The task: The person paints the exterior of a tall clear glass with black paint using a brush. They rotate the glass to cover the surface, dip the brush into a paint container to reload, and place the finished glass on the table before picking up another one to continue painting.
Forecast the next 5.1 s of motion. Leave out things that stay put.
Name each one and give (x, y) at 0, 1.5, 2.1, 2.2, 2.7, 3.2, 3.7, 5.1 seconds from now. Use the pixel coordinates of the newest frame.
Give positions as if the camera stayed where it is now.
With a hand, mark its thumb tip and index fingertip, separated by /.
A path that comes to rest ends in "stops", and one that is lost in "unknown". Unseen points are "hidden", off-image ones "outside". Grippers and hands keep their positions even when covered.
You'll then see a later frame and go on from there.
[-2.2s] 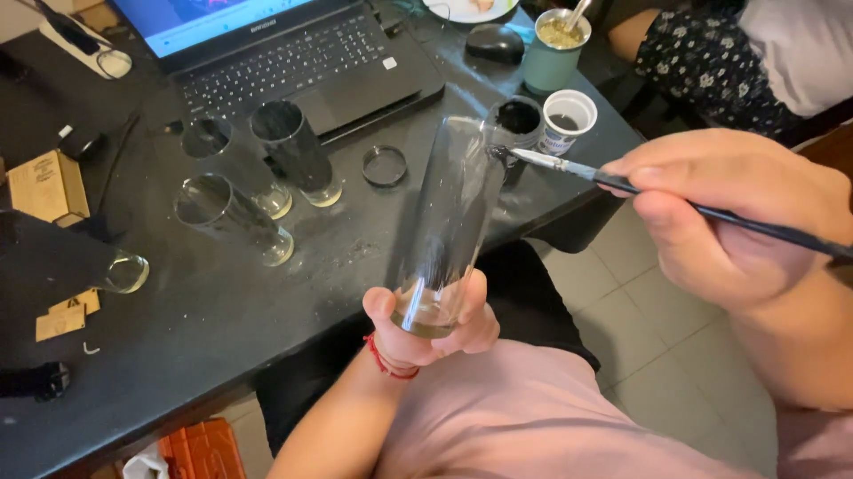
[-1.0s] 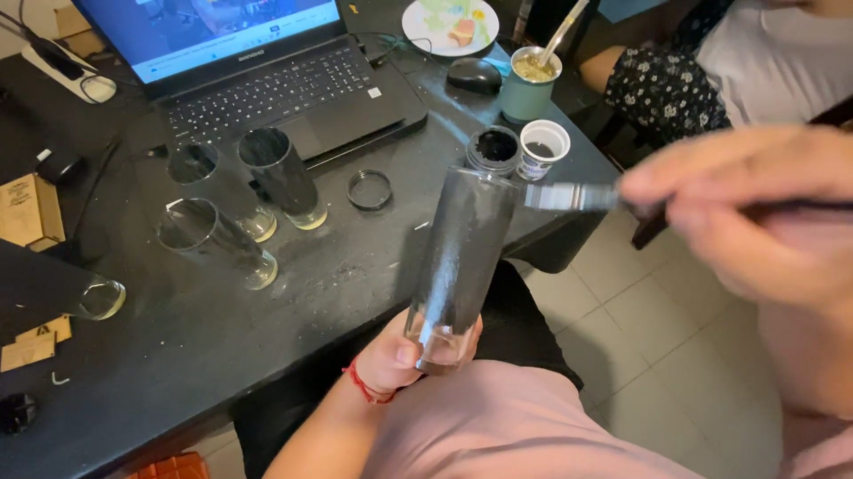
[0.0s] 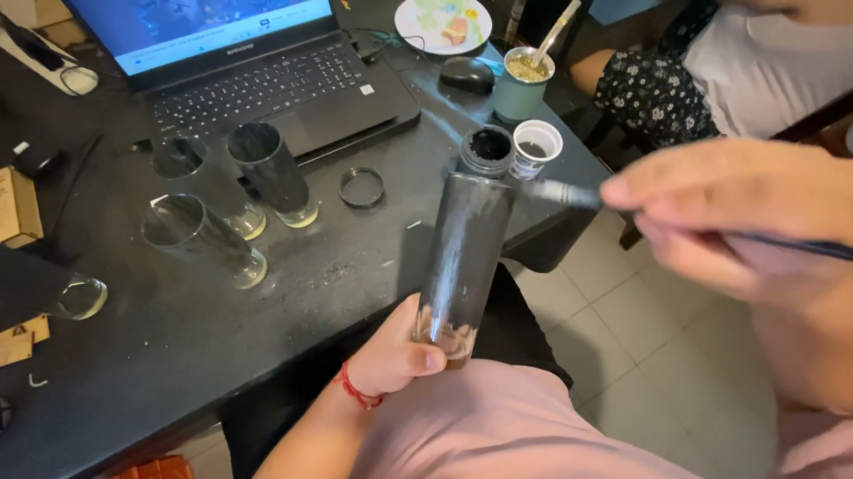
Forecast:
tall glass partly painted black: (464, 271) (471, 275) (472, 270) (476, 273) (478, 271) (482, 273) (483, 276) (490, 276)
black-handled paintbrush: (693, 222) (697, 248) (699, 226) (701, 264) (717, 198) (731, 209) (727, 224) (714, 211)
left hand: (450, 356)/(427, 343) (448, 366)/(432, 352) (477, 362)/(448, 357) (479, 362)/(455, 342) (486, 366)/(465, 350) (482, 374)/(460, 362) (471, 366)/(452, 332) (478, 365)/(434, 334)
right hand: (640, 218)/(641, 200) (668, 257)/(659, 243) (658, 239)/(640, 212) (656, 270)/(651, 234) (686, 198)/(682, 192) (716, 207)/(714, 200) (712, 249)/(678, 214) (710, 227)/(730, 204)

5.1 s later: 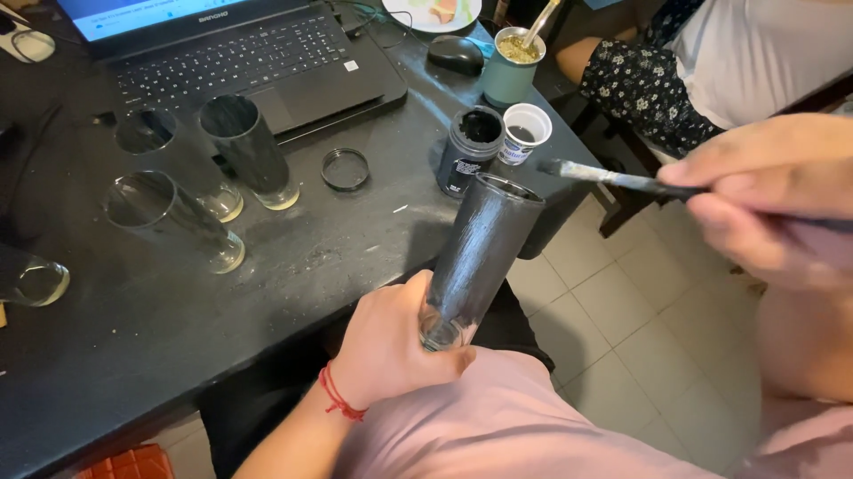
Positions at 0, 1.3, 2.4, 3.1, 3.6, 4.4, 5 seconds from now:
tall glass partly painted black: (480, 262) (441, 244) (405, 197) (372, 205) (362, 216) (375, 247) (400, 266)
black-handled paintbrush: (713, 197) (669, 268) (636, 275) (618, 278) (618, 274) (548, 272) (625, 238)
left hand: (467, 353)/(422, 322) (422, 335)/(453, 314) (438, 306)/(400, 267) (409, 303)/(371, 273) (400, 310)/(363, 303) (366, 379)/(424, 352) (377, 399)/(427, 366)
right hand: (707, 213)/(731, 189) (766, 277)/(735, 242) (663, 318)/(657, 282) (652, 319)/(646, 288) (662, 325)/(646, 289) (566, 292)/(536, 273) (623, 244)/(579, 243)

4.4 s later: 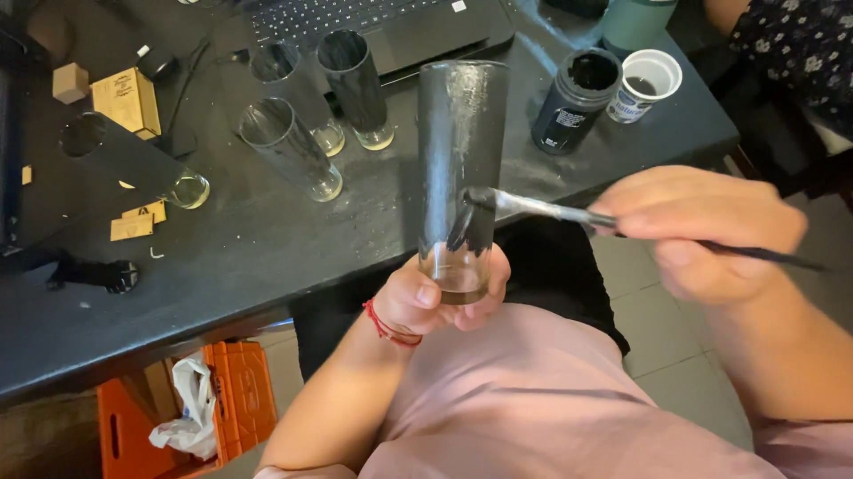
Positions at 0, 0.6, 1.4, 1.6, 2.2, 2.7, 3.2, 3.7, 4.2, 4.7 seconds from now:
tall glass partly painted black: (460, 184) (482, 204) (493, 191) (500, 191) (497, 178) (498, 170) (525, 195) (518, 173) stops
black-handled paintbrush: (640, 229) (744, 190) (720, 259) (792, 100) (731, 246) (713, 283) (713, 129) (732, 232) (765, 195) (783, 143)
left hand: (436, 303)/(492, 293) (444, 320)/(493, 305) (480, 311)/(461, 289) (490, 308)/(478, 284) (511, 291)/(447, 270) (513, 287)/(447, 266) (516, 321)/(478, 290) (509, 295)/(458, 266) (511, 298)/(452, 275) (510, 289)/(448, 265)
right hand: (658, 252)/(625, 229) (741, 197)/(684, 192) (748, 259)/(695, 243) (820, 135)/(788, 99) (731, 292)/(693, 249) (728, 287)/(684, 260) (699, 142)/(688, 132) (711, 236)/(704, 225) (765, 206)/(751, 183) (792, 159)/(753, 190)

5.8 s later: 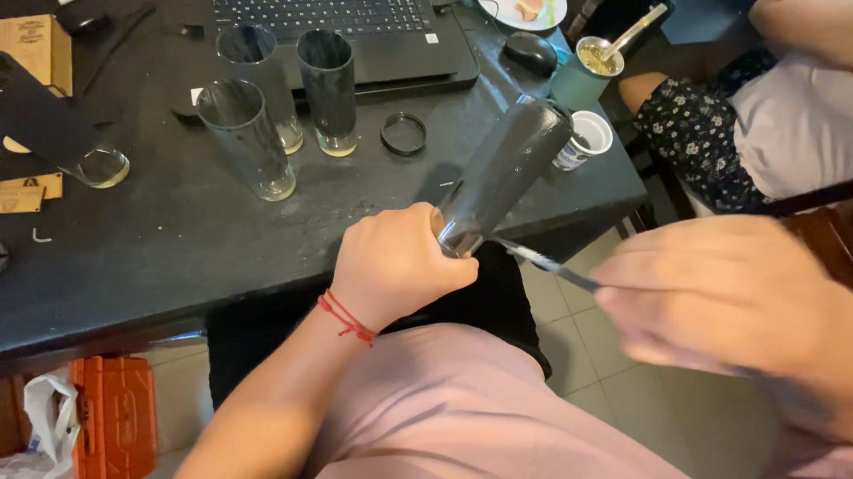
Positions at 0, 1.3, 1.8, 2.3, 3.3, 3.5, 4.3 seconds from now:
tall glass partly painted black: (501, 177) (516, 200) (485, 157) (457, 166) (432, 165) (458, 165) (480, 170)
black-handled paintbrush: (653, 314) (669, 291) (702, 256) (723, 233) (610, 269) (627, 249) (624, 235)
left hand: (457, 266)/(424, 258) (424, 253)/(420, 250) (474, 261)/(459, 233) (470, 273)/(468, 227) (500, 267)/(480, 249) (501, 268)/(491, 247) (484, 276)/(491, 260)
right hand: (611, 316)/(618, 293) (634, 287)/(630, 262) unknown

